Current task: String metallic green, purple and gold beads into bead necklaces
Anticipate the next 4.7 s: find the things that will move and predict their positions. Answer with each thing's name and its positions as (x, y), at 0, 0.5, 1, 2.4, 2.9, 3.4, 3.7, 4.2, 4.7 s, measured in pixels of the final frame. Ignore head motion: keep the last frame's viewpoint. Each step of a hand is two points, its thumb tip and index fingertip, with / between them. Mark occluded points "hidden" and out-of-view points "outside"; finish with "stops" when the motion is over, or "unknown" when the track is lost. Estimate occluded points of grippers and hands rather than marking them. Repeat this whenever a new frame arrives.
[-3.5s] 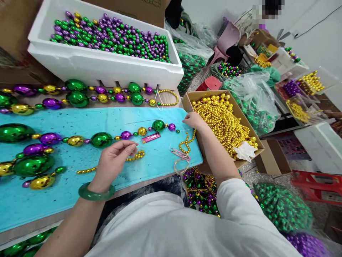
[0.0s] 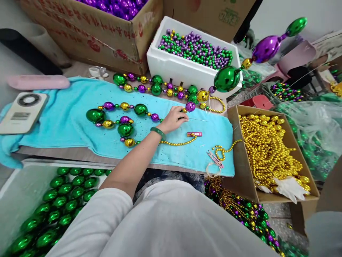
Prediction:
green, purple and gold bead necklace: (155, 118) (153, 116) (152, 115) (167, 111) (166, 111) (162, 110) (157, 109) (158, 110) (166, 115)
pink thread snips with loop: (215, 160) (215, 160) (215, 160) (215, 160) (215, 160) (215, 159) (211, 158) (232, 154) (203, 133)
left hand: (188, 120)/(188, 122) (185, 120)/(185, 121) (195, 99)/(195, 102) (226, 98)/(222, 101) (213, 90)/(208, 92) (204, 111)/(200, 113) (198, 107)/(194, 108) (195, 109)/(193, 111) (201, 118)/(198, 120)

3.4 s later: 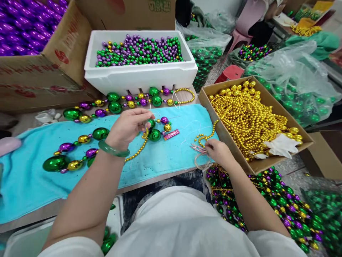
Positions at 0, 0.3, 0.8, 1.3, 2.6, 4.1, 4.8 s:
green, purple and gold bead necklace: (100, 133) (95, 136) (97, 135) (110, 136) (117, 134) stops
pink thread snips with loop: (200, 150) (198, 150) (205, 141) (166, 134) (167, 134) (174, 130) (191, 141)
left hand: (155, 113)/(153, 116) (146, 112)/(144, 114) (144, 115)/(143, 117) (155, 122)/(154, 124) (163, 127)/(161, 130) (158, 123)/(156, 126) (126, 101)/(124, 104)
right hand: (206, 148)/(204, 151) (201, 151)/(201, 150) (206, 142)/(207, 144) (165, 127)/(158, 136) (163, 128)/(163, 137) (164, 134)/(169, 133) (189, 136)/(189, 135)

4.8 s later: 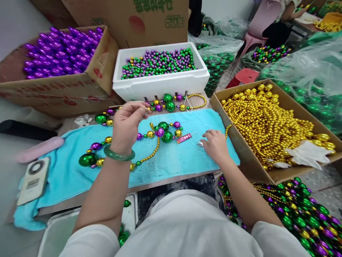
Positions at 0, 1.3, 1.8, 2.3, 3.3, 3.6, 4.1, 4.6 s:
green, purple and gold bead necklace: (139, 136) hidden hidden (133, 127) (139, 131) stops
pink thread snips with loop: (201, 144) (198, 150) stops

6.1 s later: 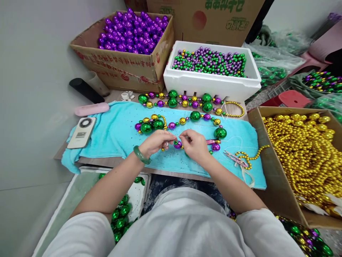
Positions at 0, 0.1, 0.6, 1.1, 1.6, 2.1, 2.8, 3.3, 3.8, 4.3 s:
left hand: (177, 138)/(174, 141) (178, 136)/(175, 139) (177, 136)/(180, 139) (176, 137)/(180, 137) (170, 144)/(169, 148) (176, 142)/(174, 148) (179, 142)/(176, 148) (180, 145)/(177, 151) (180, 144)/(176, 149) (189, 153)/(187, 155)
right hand: (180, 138)/(179, 140) (177, 143)/(176, 145) (179, 137)/(176, 135) (179, 140)/(181, 141) (197, 149)/(199, 151) (193, 144)/(196, 145) (186, 139)/(191, 138) (188, 142)/(193, 142) (188, 140)/(193, 140) (186, 137)/(190, 137)

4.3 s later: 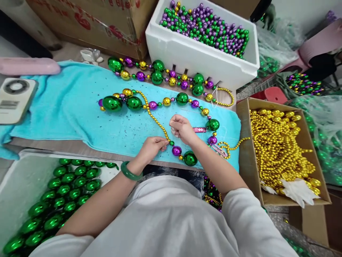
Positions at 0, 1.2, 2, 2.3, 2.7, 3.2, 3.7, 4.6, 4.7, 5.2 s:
left hand: (171, 141)/(168, 143) (168, 141)/(169, 146) (164, 131)/(161, 136) (163, 132)/(159, 139) (170, 136)/(168, 137) (172, 142)/(169, 142) (174, 143)/(169, 143) (171, 143)/(167, 146) stops
right hand: (168, 122)/(174, 124) (171, 124)/(176, 125) (173, 125)/(178, 125) (173, 126)/(178, 125) (172, 123)/(178, 123) (170, 121)/(176, 122) (172, 121)/(177, 123) (155, 154)/(153, 153) (153, 162)/(150, 161) (159, 163)/(159, 162)

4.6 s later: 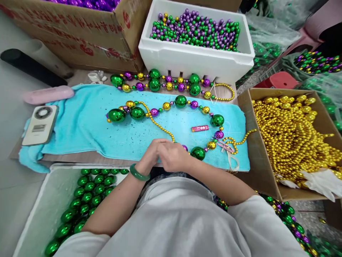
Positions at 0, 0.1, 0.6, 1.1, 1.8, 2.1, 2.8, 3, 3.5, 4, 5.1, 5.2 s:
left hand: (174, 144)/(170, 147) (174, 145)/(171, 146) (173, 146)/(171, 149) (170, 142)/(170, 147) (171, 142)/(171, 146) (172, 142)/(173, 146) (171, 141)/(172, 145) (170, 142)/(172, 146) (164, 144)/(164, 147) (164, 142)/(163, 147) (169, 137)/(169, 140) (169, 137)/(169, 139)
right hand: (159, 156)/(158, 155) (159, 163)/(157, 163) (164, 164)/(164, 162) (181, 137)/(175, 138) (181, 143)/(180, 145) (176, 146)/(171, 145) (181, 138)/(182, 140) (182, 137)/(182, 140) (186, 138)/(185, 137) (190, 129)/(189, 130) (191, 133)/(185, 137) (191, 134)/(185, 137)

